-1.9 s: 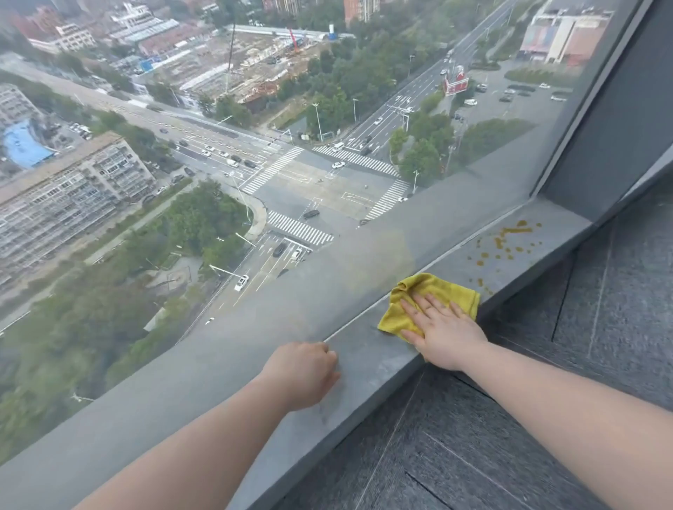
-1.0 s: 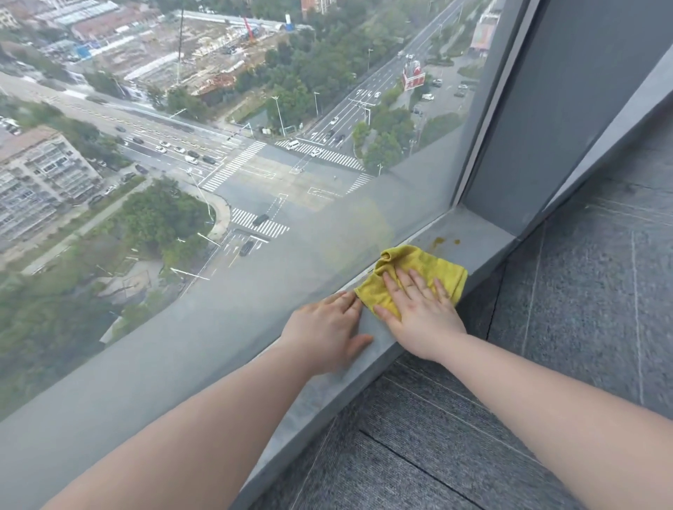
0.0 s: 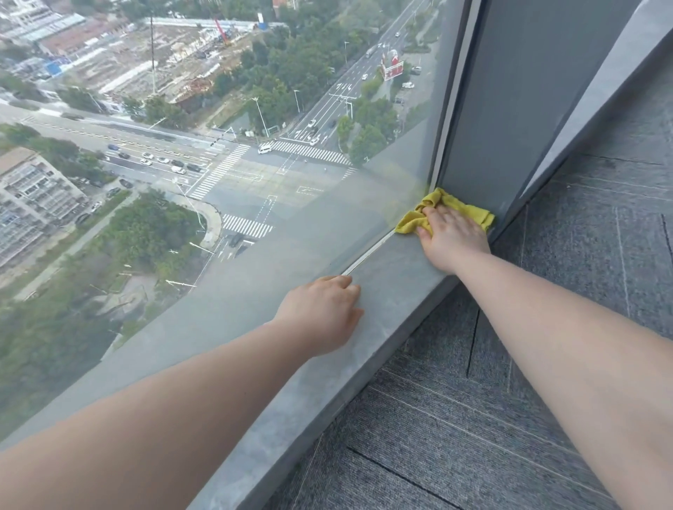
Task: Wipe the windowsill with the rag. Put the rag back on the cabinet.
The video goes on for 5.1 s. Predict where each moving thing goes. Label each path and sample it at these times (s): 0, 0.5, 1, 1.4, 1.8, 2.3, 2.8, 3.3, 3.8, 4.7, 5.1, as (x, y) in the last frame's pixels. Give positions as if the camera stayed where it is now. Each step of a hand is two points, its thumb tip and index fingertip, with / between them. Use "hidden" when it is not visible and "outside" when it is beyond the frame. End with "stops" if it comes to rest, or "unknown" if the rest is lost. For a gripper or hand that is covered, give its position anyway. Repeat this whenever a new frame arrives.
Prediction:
yellow rag: (444, 212) (475, 268) (443, 322) (409, 377) (383, 365) (279, 468) hidden hidden hidden hidden hidden
left hand: (361, 304)/(350, 293) (338, 311)/(329, 306) (363, 323)/(367, 265) (364, 336)/(368, 310) (299, 348)/(319, 348) (15, 438)/(100, 436) unknown
right hand: (419, 224)/(429, 204) (481, 260)/(472, 257) (408, 266)/(428, 280) (352, 341)/(372, 347) (404, 370)/(389, 364) (425, 435)/(395, 466) unknown

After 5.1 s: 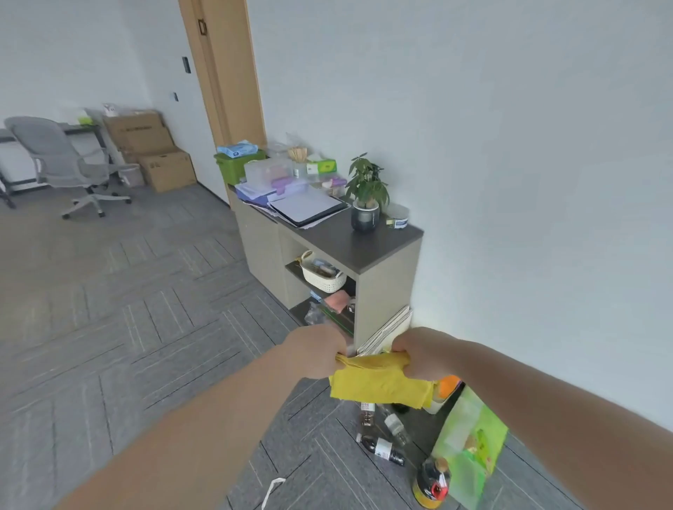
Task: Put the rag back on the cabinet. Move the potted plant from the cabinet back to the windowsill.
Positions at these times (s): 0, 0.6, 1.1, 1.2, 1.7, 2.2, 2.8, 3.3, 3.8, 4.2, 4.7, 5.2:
yellow rag: (379, 381) (333, 266) (336, 241) (338, 241) (347, 237) (340, 253) (342, 254) (342, 254) (342, 254) (342, 254) hidden hidden
potted plant: (366, 202) (366, 202) (366, 202) (366, 202) (366, 202) (366, 202) (366, 202) (364, 203) (372, 195) (398, 193) (516, 265) outside
left hand: (337, 359)/(325, 367) (301, 246)/(302, 251) (318, 220)/(320, 226) (321, 221)/(322, 226) (334, 214)/(334, 219) (321, 231)/(321, 235) (345, 223)/(352, 216) (355, 222)/(357, 221) (361, 213)/(366, 211) (387, 212)/(395, 206) (484, 286)/(514, 277) outside
right hand: (414, 363)/(404, 364) (355, 251)/(351, 252) (354, 230)/(349, 230) (354, 229)/(349, 231) (356, 223)/(356, 225) (348, 251)/(344, 251) (358, 229)/(367, 231) (355, 221)/(370, 218) (363, 214)/(377, 211) (387, 210)/(406, 208) (487, 290)/(521, 290) outside

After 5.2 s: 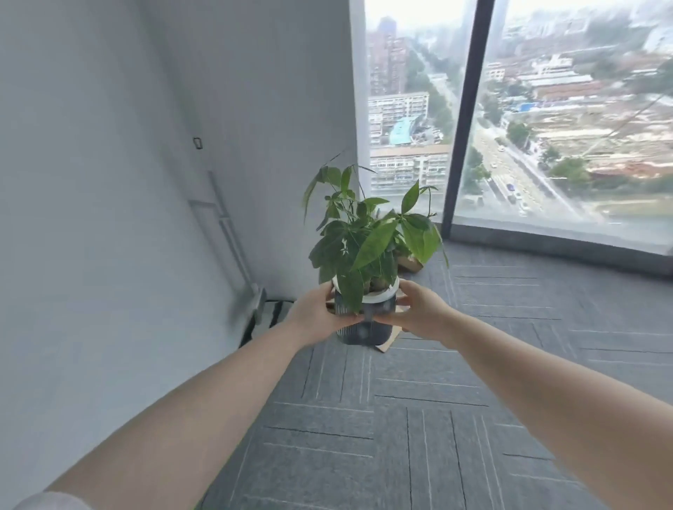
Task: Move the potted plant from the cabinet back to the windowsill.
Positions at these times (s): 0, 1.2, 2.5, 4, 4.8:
potted plant: (366, 271) (585, 121) (660, 98) (616, 200) (619, 210)
left hand: (366, 319)/(356, 292) (566, 161)/(564, 151) (643, 128)/(633, 131) (603, 219)/(602, 219) (602, 227)/(601, 227)
right hand: (371, 314)/(375, 287) (572, 161)/(576, 152) (646, 129)/(650, 128) (610, 221)/(613, 218) (613, 228)/(615, 226)

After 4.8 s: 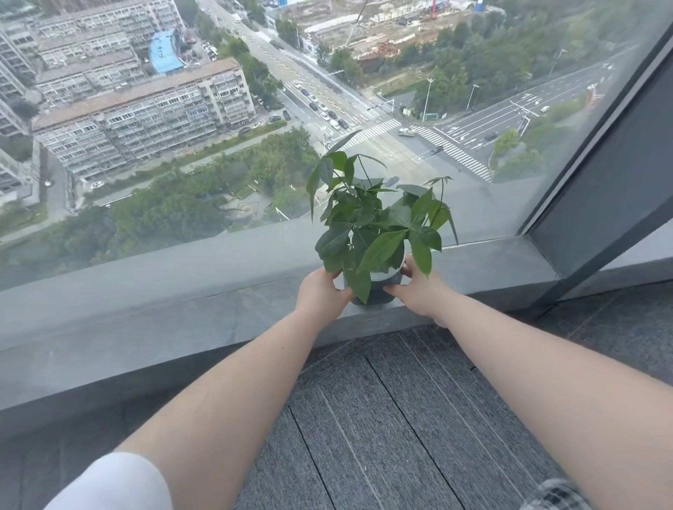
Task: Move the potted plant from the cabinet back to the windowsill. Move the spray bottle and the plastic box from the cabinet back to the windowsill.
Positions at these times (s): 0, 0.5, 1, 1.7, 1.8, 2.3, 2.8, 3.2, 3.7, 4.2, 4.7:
left hand: (354, 283)/(354, 276) (351, 302)/(336, 283) (289, 316)/(290, 313) unknown
right hand: (386, 283)/(388, 264) (391, 294)/(406, 279) (414, 309)/(429, 313) unknown

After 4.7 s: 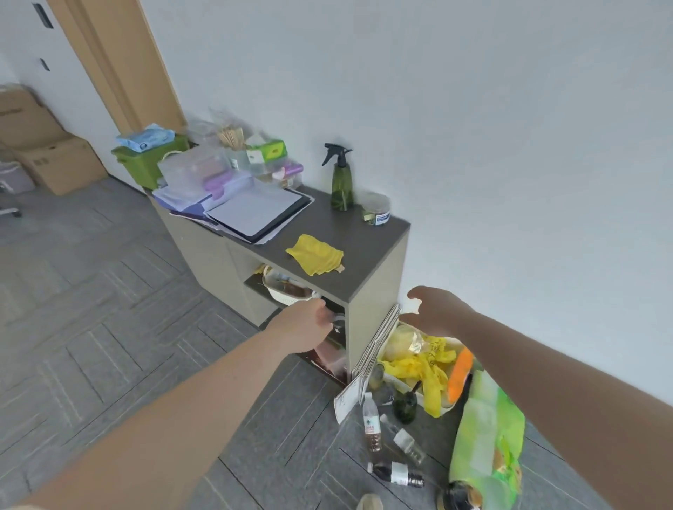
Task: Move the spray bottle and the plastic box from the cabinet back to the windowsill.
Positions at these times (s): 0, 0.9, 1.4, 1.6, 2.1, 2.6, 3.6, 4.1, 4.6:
green spray bottle: (341, 181) (341, 181) (341, 181) (345, 180) (347, 177) (407, 180) outside hidden hidden
small round clear plastic box: (375, 208) (375, 208) (375, 208) (373, 207) (382, 211) (445, 233) hidden hidden hidden
left hand: (331, 318)/(323, 309) (334, 198)/(323, 183) (346, 192)/(337, 181) (351, 191)/(341, 183) (351, 190)/(345, 182) (409, 197)/(407, 183) outside unknown
right hand: (398, 313)/(409, 291) (357, 205)/(384, 190) (357, 205)/(389, 191) (357, 208)/(387, 194) (368, 209)/(396, 198) (428, 228)/(468, 217) unknown

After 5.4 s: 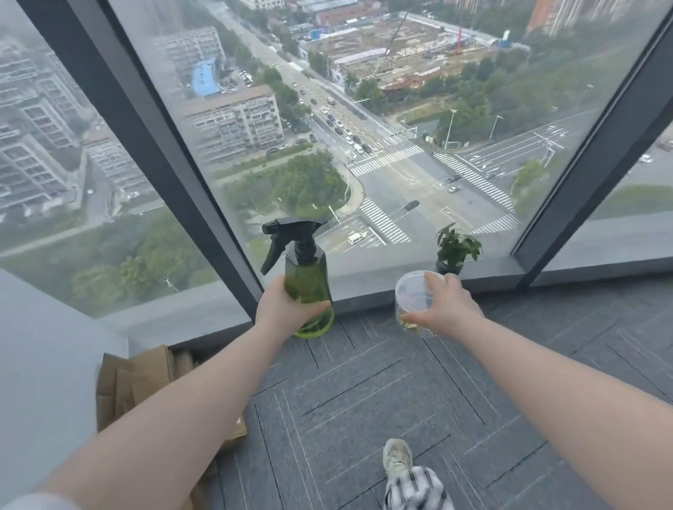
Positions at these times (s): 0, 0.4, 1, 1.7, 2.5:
green spray bottle: (306, 280) (309, 230) (318, 235) (322, 273) (320, 278)
small round clear plastic box: (419, 301) (383, 241) (368, 241) (363, 274) (363, 278)
left hand: (330, 302)/(304, 281) (326, 244)/(305, 234) (329, 244)/(316, 238) (331, 280)/(320, 274) (331, 285)/(319, 281)
right hand: (400, 317)/(425, 280) (368, 247)/(387, 224) (357, 246)/(371, 230) (355, 281)/(365, 263) (356, 286)/(365, 268)

